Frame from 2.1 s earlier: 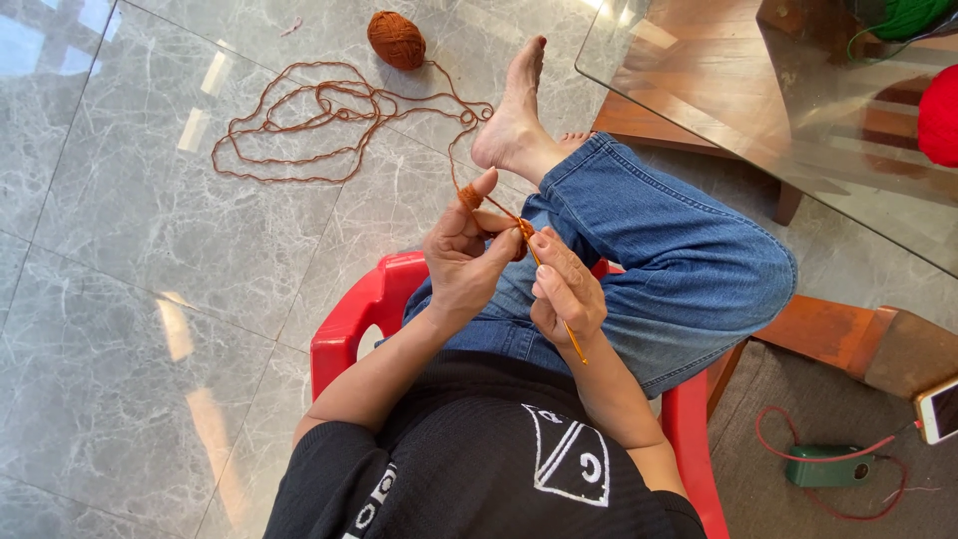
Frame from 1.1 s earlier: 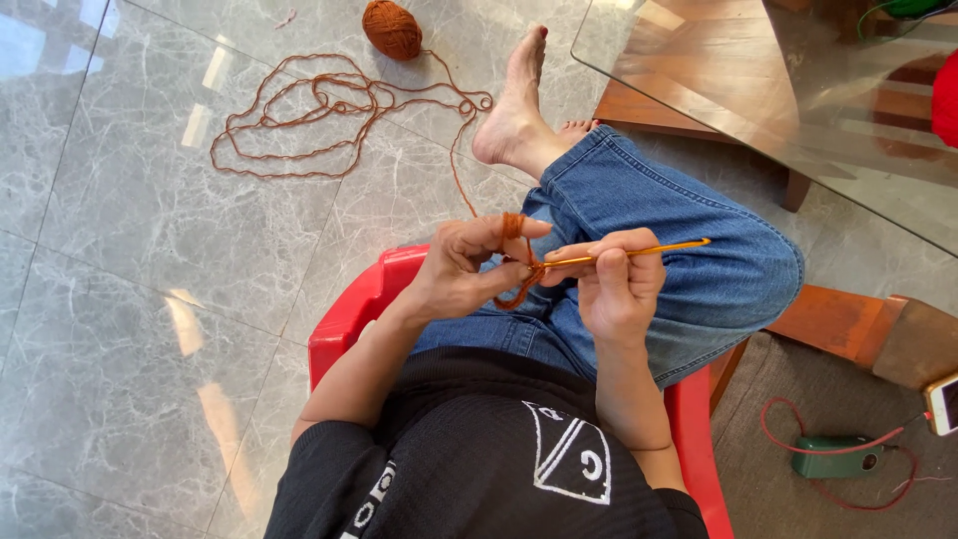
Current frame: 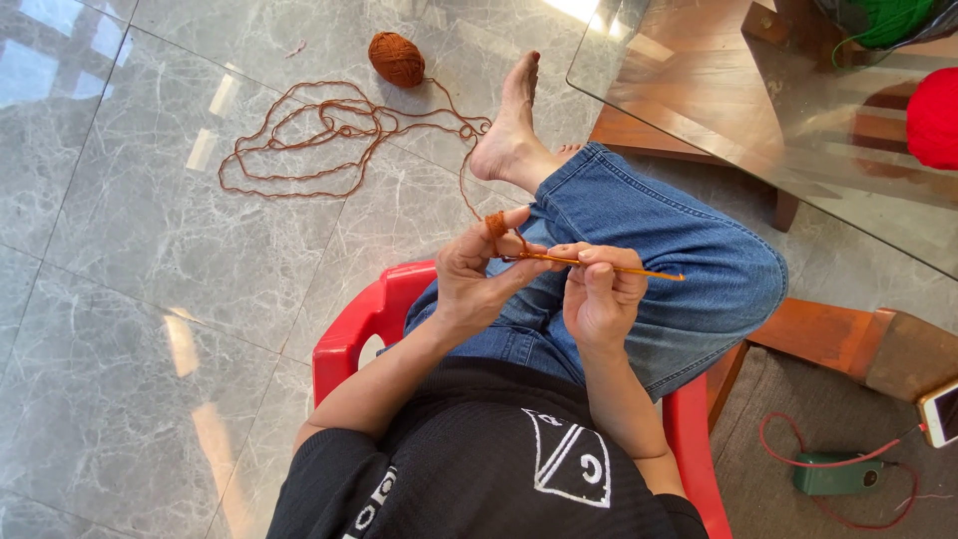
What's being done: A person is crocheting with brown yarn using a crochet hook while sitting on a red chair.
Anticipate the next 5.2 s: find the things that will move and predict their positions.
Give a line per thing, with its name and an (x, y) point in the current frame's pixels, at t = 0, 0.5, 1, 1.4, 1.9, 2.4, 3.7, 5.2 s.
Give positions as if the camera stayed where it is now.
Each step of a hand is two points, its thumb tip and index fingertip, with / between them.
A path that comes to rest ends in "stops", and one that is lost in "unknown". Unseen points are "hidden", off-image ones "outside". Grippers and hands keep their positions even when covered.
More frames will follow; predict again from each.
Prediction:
orange crochet hook: (596, 266) (585, 260) (593, 276) (574, 289) (598, 301) (617, 310) (636, 276) (621, 292)
brown yarn crochet piece: (542, 260) (542, 261) (540, 258) (544, 274) (531, 282) (530, 289) (547, 303) (545, 309)
left hand: (550, 266)/(526, 208) (556, 273)/(533, 210) (542, 267)/(531, 213) (549, 268)/(527, 212) (548, 278)/(533, 212) (550, 281)/(538, 221) (546, 294)/(551, 287) (549, 283)/(535, 253)
right hand: (601, 267)/(586, 262) (585, 260)/(582, 253) (572, 273)/(579, 266) (547, 282)/(556, 280) (575, 299)/(573, 286) (600, 310)/(590, 291) (624, 278)/(619, 280) (615, 293)/(600, 287)

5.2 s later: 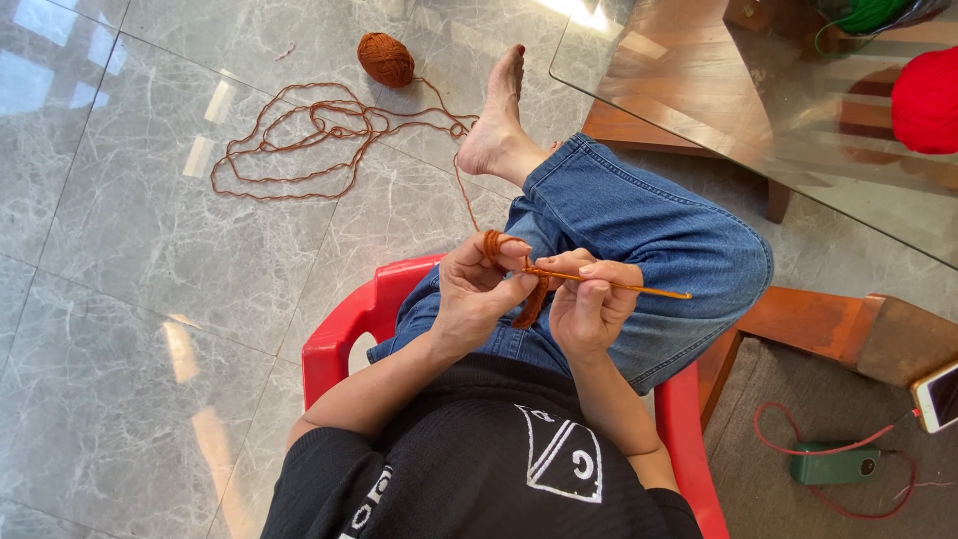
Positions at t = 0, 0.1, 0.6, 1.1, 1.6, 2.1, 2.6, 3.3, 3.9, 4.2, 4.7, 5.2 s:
orange crochet hook: (608, 283) (610, 273) (614, 306) (585, 345) (584, 327) (576, 326) (644, 294) (605, 283) (617, 277) (614, 274) (605, 273) (617, 272)
brown yarn crochet piece: (533, 302) (534, 304) (523, 306) (527, 281) (545, 273) (551, 268) (555, 275) (551, 278) (568, 293) (568, 304) (564, 312) (572, 312)
left hand: (538, 277)/(522, 247) (537, 279)/(523, 246) (531, 279)/(525, 235) (524, 273)/(536, 256) (533, 260)/(538, 271) (548, 256)/(554, 258) (540, 259)/(541, 271) (541, 266)/(519, 263) (564, 284)/(536, 239) (519, 263)/(507, 186) (535, 339)/(492, 166) (483, 348)/(505, 179)
right hand: (602, 284)/(587, 279) (610, 276)/(591, 274) (601, 313)/(591, 297) (550, 333)/(561, 317) (549, 299)/(554, 286) (545, 294)/(556, 286) (605, 282)/(593, 284) (591, 285)/(600, 283) (607, 277)/(607, 277) (612, 274)/(608, 274) (599, 276)/(597, 272) (607, 275)/(610, 272)

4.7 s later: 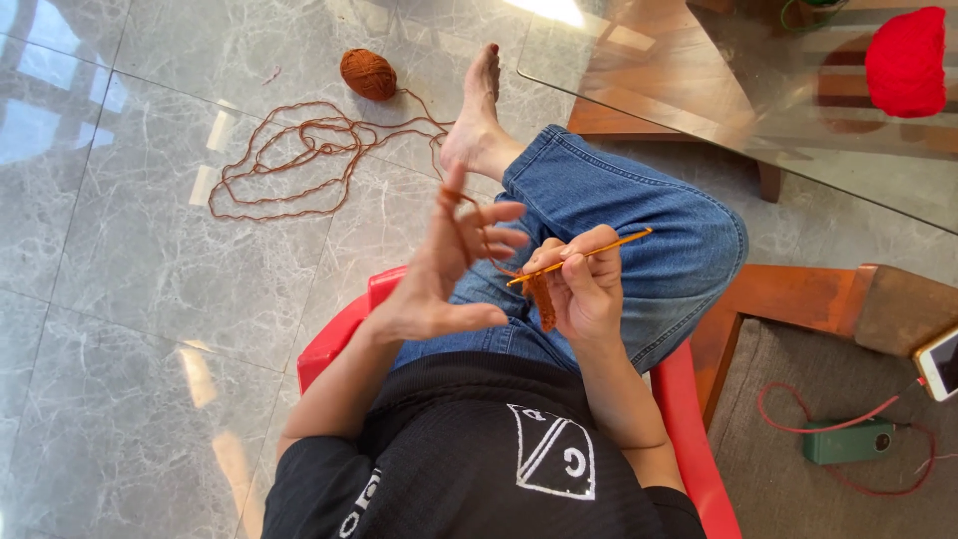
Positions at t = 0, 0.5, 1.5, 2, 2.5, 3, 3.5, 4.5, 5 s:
orange crochet hook: (579, 258) (589, 255) (562, 313) (603, 310) (598, 334) (604, 356) (630, 272) (612, 252) (590, 240)
brown yarn crochet piece: (542, 299) (548, 298) (546, 283) (542, 304) (539, 304) (511, 316) (533, 299) (570, 295) (568, 287)
left hand: (508, 326)/(454, 160) (456, 338)/(465, 172) (547, 283)/(493, 178) (536, 288)/(495, 178) (536, 278)/(509, 196) (521, 289)/(528, 215) (539, 289)/(548, 253) (564, 293)/(545, 237) (563, 292)/(533, 199)
right hand: (573, 261)/(572, 258) (579, 259)/(583, 257) (544, 298)/(547, 304) (587, 309)/(586, 297) (584, 334)/(595, 319) (586, 363)/(596, 344) (626, 274)/(621, 272) (614, 255)/(603, 253) (594, 236)/(585, 239)

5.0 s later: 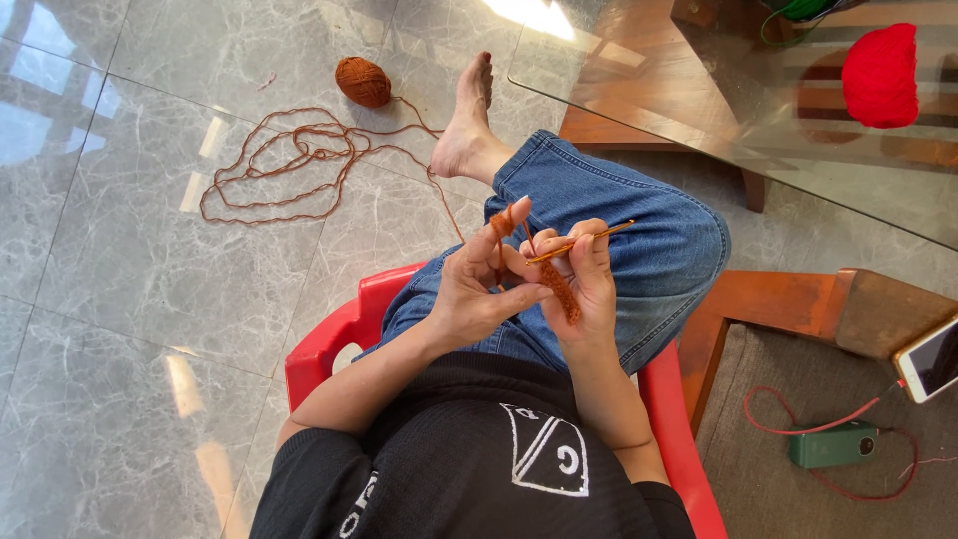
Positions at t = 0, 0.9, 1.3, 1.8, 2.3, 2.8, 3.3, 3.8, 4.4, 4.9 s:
orange crochet hook: (581, 243) (565, 313) (600, 301) (594, 302) (638, 316) (600, 302) (625, 323) (650, 325) (619, 279) (603, 254)
brown yarn crochet piece: (560, 289) (553, 278) (561, 291) (559, 288) (530, 318) (564, 293) (564, 301) (522, 322) (567, 281) (554, 264)
left hand: (554, 293)/(526, 201) (553, 273)/(510, 186) (559, 292)/(524, 194) (557, 293)/(532, 200) (543, 306)/(549, 220) (568, 291)/(538, 219) (566, 302)/(556, 215) (538, 300)/(555, 256) (569, 281)/(555, 253) (551, 271)/(546, 211)
right hand: (585, 238)/(577, 241) (543, 297)/(557, 299) (585, 304)/(581, 291) (585, 305)/(582, 293) (629, 317)/(612, 309) (589, 302)/(587, 295) (610, 327)/(608, 306) (644, 331)/(628, 320) (606, 275)/(598, 274) (598, 251)/(584, 252)

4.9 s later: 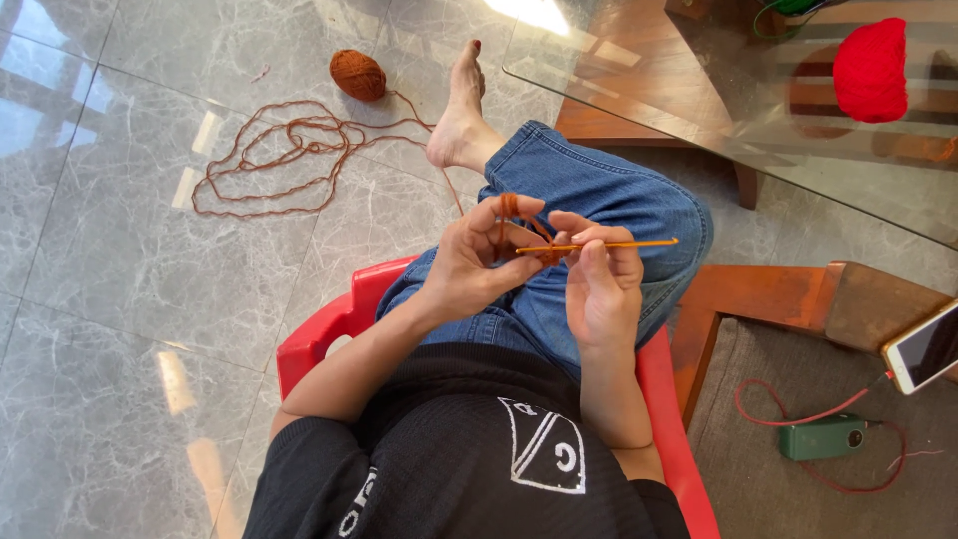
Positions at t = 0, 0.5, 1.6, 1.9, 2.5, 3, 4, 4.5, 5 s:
orange crochet hook: (597, 246) (607, 233) (617, 220) (613, 222) (612, 224) (615, 214) (631, 226) (640, 253) (689, 256)
brown yarn crochet piece: (548, 256) (576, 232) (570, 216) (570, 215) (566, 214) (569, 207) (588, 239) (589, 280) (620, 278)
left hand: (546, 263)/(541, 203) (558, 251)/(563, 192) (518, 193)/(522, 175) (558, 205)/(550, 194) (540, 199)/(532, 191) (484, 164)/(492, 149) (617, 310)/(654, 298) (565, 253)/(605, 210) (573, 222)/(588, 73)
right hand: (592, 243)/(578, 244) (591, 230)/(606, 229) (603, 215)/(613, 214) (602, 218)/(611, 218) (594, 217)/(607, 219) (604, 211)/(618, 213) (627, 225)/(636, 226) (615, 273)/(633, 257) (668, 275)/(688, 259)

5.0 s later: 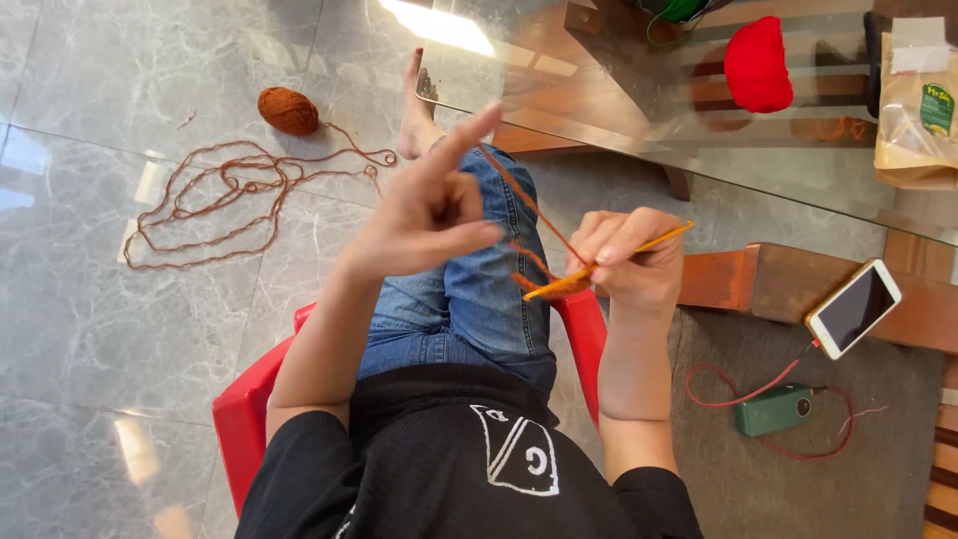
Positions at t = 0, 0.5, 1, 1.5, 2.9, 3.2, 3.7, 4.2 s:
orange crochet hook: (608, 260) (632, 275) (611, 245) (595, 241) (576, 283) (601, 227) (591, 219) (626, 248)
brown yarn crochet piece: (551, 287) (569, 300) (553, 246) (539, 241) (517, 244) (508, 244) (495, 257) (502, 259)
left hand: (499, 240)/(491, 108) (528, 235)/(519, 222) (569, 315)/(517, 125) (565, 254)/(510, 136) (540, 255)/(498, 151) (532, 263)/(497, 144) (525, 257)/(503, 179) (522, 257)/(512, 209)
right hand: (592, 280)/(608, 263) (621, 290)/(636, 273) (591, 246)/(615, 246) (572, 242)/(589, 242) (558, 282)/(565, 281) (607, 230)/(600, 224) (598, 221)/(590, 211) (613, 252)/(612, 245)

